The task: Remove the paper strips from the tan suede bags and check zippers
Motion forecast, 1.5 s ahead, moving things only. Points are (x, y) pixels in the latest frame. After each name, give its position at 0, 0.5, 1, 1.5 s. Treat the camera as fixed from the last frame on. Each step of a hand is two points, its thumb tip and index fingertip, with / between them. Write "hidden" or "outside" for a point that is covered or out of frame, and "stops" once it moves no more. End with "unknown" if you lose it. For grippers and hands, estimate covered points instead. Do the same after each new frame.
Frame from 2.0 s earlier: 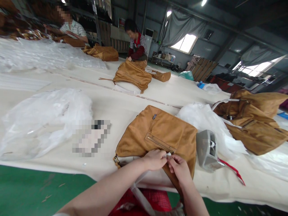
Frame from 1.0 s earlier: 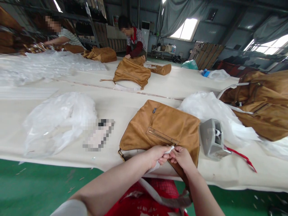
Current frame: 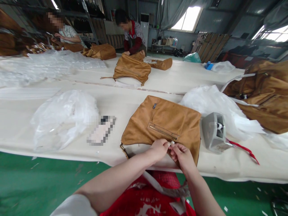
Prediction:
tan suede shoulder bag: (164, 125) (164, 125) (165, 124) (170, 127)
long white paper strip: (172, 144) (167, 170) (192, 176) (181, 162)
left hand: (169, 144)/(169, 149) (170, 147)/(168, 153) (130, 117)/(132, 115) (127, 117)/(132, 117)
right hand: (171, 144)/(171, 150) (176, 143)/(173, 147) (202, 139)/(201, 140) (190, 133)/(187, 135)

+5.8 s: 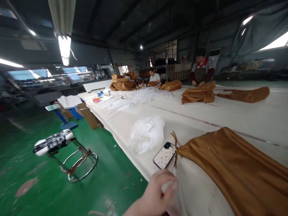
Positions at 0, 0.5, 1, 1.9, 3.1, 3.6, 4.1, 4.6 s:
tan suede shoulder bag: (238, 168) (238, 168) (238, 168) (284, 207) outside stops
small white paper piece: hidden hidden (157, 146) outside outside outside outside outside
left hand: (175, 185)/(177, 183) (144, 144)/(145, 145) (158, 145)/(158, 144) outside outside outside outside outside

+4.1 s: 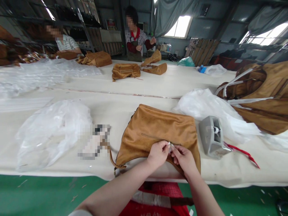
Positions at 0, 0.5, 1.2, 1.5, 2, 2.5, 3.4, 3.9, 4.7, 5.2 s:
piece of clear tape: hidden hidden hidden hidden hidden hidden hidden hidden (227, 152) (180, 148)
left hand: (170, 146)/(172, 151) (166, 144)/(170, 146) (167, 145)/(170, 148) (168, 147)/(171, 147) (167, 143)/(170, 146) (168, 153)/(169, 145) (169, 147)/(172, 149) (167, 146)/(169, 148) (166, 146)/(168, 147) (165, 148)/(167, 143)
right hand: (172, 146)/(171, 152) (174, 143)/(172, 148) (170, 145)/(170, 149) (174, 143)/(173, 152) (170, 144)/(169, 151) (169, 144)/(169, 152) (170, 144)/(169, 154) (229, 145)/(227, 145) (227, 155)/(226, 158) (182, 150)/(181, 153)

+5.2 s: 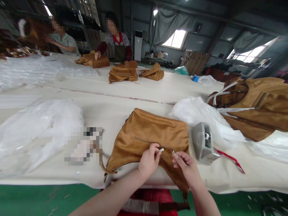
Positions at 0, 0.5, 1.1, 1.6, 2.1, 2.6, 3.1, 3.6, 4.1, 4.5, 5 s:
tan suede shoulder bag: (154, 135) (154, 135) (154, 135) (154, 135) (154, 135) (154, 135) (156, 137) (157, 136) (155, 137) (154, 138) (153, 142)
small white paper piece: (162, 150) (161, 150) (162, 151) (162, 151) (163, 151) (163, 151) (163, 155) (171, 152) hidden hidden hidden
piece of clear tape: (173, 153) (163, 151) hidden hidden hidden hidden hidden hidden hidden hidden hidden
left hand: (159, 153)/(160, 148) (159, 153)/(163, 151) (161, 153)/(164, 154) (159, 154)/(163, 152) (162, 154)/(165, 156) (160, 157)/(165, 155) (167, 146)/(167, 146) (168, 146)/(167, 146) (169, 147)/(167, 144) (168, 144)/(169, 139) (151, 138)/(152, 128)
right hand: (175, 155)/(174, 158) (163, 151)/(163, 156) (161, 152)/(160, 157) (163, 152)/(163, 155) (165, 153)/(165, 159) (165, 152)/(164, 159) (161, 152)/(163, 158) (171, 152)/(168, 156) (170, 150)/(168, 155) (169, 154)/(168, 158) (166, 150)/(162, 147)

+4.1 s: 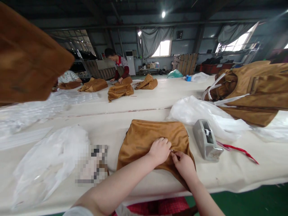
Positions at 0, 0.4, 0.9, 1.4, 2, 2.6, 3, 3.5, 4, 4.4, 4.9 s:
long white paper strip: hidden hidden hidden hidden hidden hidden (221, 130) (123, 200) (101, 204) (101, 204) (100, 191)
left hand: (170, 151)/(168, 148) (169, 148)/(170, 143) (151, 145)/(151, 135) (152, 145)/(152, 135) (150, 145)/(152, 136) (150, 144)/(151, 135) (151, 144)/(153, 136) (130, 161)/(130, 168) (100, 203)/(101, 205) (102, 205)/(100, 211) (98, 201)/(103, 195)
right hand: (173, 153)/(173, 159) (173, 158)/(174, 162) (169, 154)/(165, 152) (179, 155)/(173, 155) (227, 125)/(224, 125) (221, 126)/(223, 128) (216, 133)/(215, 132) outside (117, 205)/(118, 212) (111, 179)/(114, 189) (110, 178)/(111, 184)

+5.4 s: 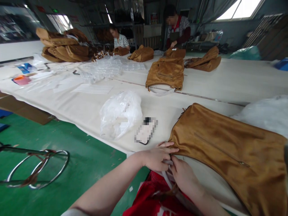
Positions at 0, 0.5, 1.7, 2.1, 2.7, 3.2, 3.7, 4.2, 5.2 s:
long white paper strip: (131, 155) (147, 165) (139, 194) (139, 192) (127, 200) (134, 203) (145, 202) (152, 193) (169, 155)
left hand: (167, 170)/(168, 171) (155, 171)/(150, 171) (150, 191)/(145, 189) (151, 188)/(144, 186) (150, 177)/(146, 186) (158, 173)/(153, 181) (168, 160)/(164, 166) (164, 171)/(162, 182) (166, 155)/(167, 160)
right hand: (173, 164)/(169, 165) (173, 178)/(171, 176) (161, 163)/(161, 160) (154, 172)/(152, 170) (154, 169)/(154, 179) (164, 168)/(167, 177) (175, 162)/(171, 160) (175, 156)/(179, 170) (177, 154)/(170, 153)

